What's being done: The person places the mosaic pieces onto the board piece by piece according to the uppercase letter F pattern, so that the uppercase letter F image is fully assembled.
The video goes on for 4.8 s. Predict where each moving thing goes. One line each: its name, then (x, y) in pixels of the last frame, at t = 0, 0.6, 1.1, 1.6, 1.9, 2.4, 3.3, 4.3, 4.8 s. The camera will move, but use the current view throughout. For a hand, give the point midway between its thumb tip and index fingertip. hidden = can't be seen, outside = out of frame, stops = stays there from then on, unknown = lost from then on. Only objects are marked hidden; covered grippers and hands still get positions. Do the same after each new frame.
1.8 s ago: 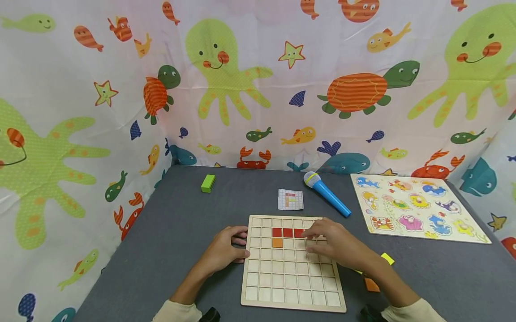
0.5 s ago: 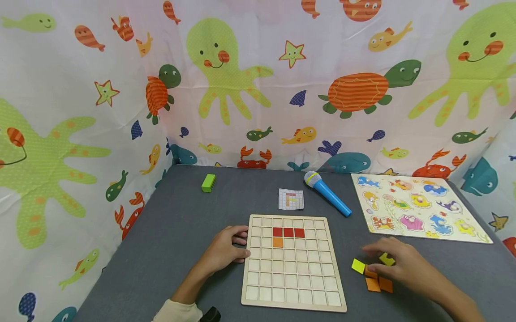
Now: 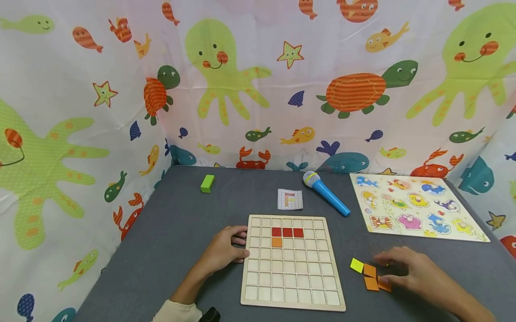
orange square mosaic tile: (385, 285) (385, 285) (384, 282) (374, 273) (362, 267) (341, 260) (309, 247) (283, 251) (278, 252)
right hand: (375, 267) (379, 278) (381, 279) (371, 271) (358, 267) (337, 260) (308, 247) (283, 250) (278, 251)

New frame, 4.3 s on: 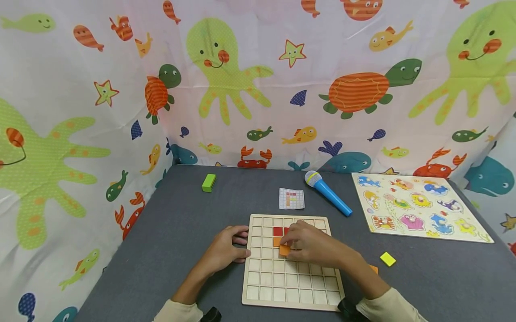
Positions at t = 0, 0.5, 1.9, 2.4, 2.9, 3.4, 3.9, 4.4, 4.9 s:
right hand: (284, 250) (279, 251) (295, 249) (319, 251) (339, 256) (360, 263) (372, 268) stops

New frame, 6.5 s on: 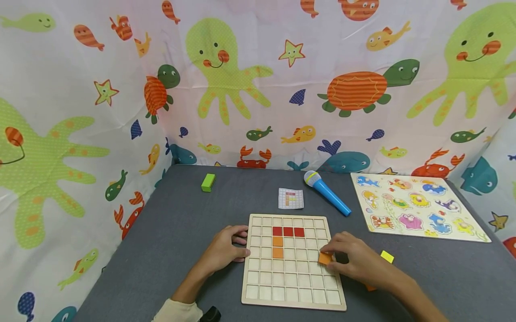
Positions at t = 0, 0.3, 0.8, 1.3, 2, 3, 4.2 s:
orange square mosaic tile: (325, 259) (316, 258) (299, 262) (287, 264) (278, 264) stops
right hand: (322, 258) (314, 257) (298, 262) (286, 264) (279, 265) (280, 264) (330, 267)

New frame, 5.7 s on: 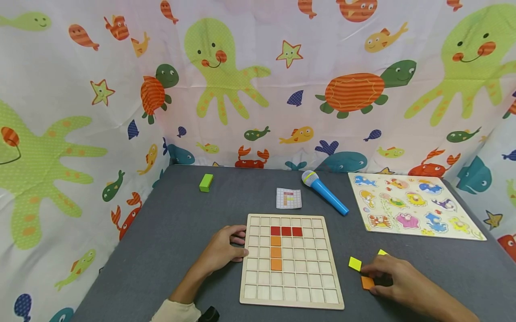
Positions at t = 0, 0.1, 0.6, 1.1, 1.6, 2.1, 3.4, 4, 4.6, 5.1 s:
orange square mosaic tile: (368, 283) (368, 283) (365, 280) (355, 274) (340, 272) (318, 271) (280, 275) (278, 277) stops
right hand: (364, 280) (364, 280) (361, 280) (350, 274) (333, 272) (314, 272) (279, 275) (277, 276) (276, 276) (280, 274)

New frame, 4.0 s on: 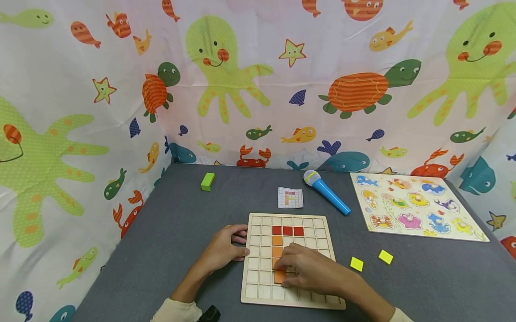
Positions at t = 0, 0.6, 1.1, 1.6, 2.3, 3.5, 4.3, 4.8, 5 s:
yellow square mosaic tile: (356, 264) (356, 264) (356, 264) (356, 264) (356, 264) (357, 264) (356, 262) (344, 258) (337, 257)
right hand: (279, 276) (277, 276) (282, 274) (300, 262) (334, 257) (354, 261) (352, 262) (341, 257) (334, 255)

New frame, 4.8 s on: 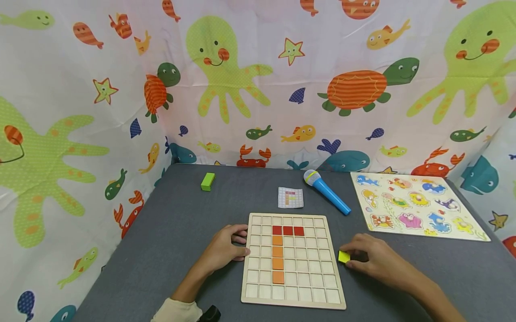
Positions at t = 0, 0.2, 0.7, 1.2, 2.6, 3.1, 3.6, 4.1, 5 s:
yellow square mosaic tile: (343, 257) (337, 256) (319, 255) (300, 254) (289, 252) stops
right hand: (341, 257) (334, 254) (317, 255) (300, 254) (289, 250) (292, 250) (308, 248) (330, 248) (372, 255)

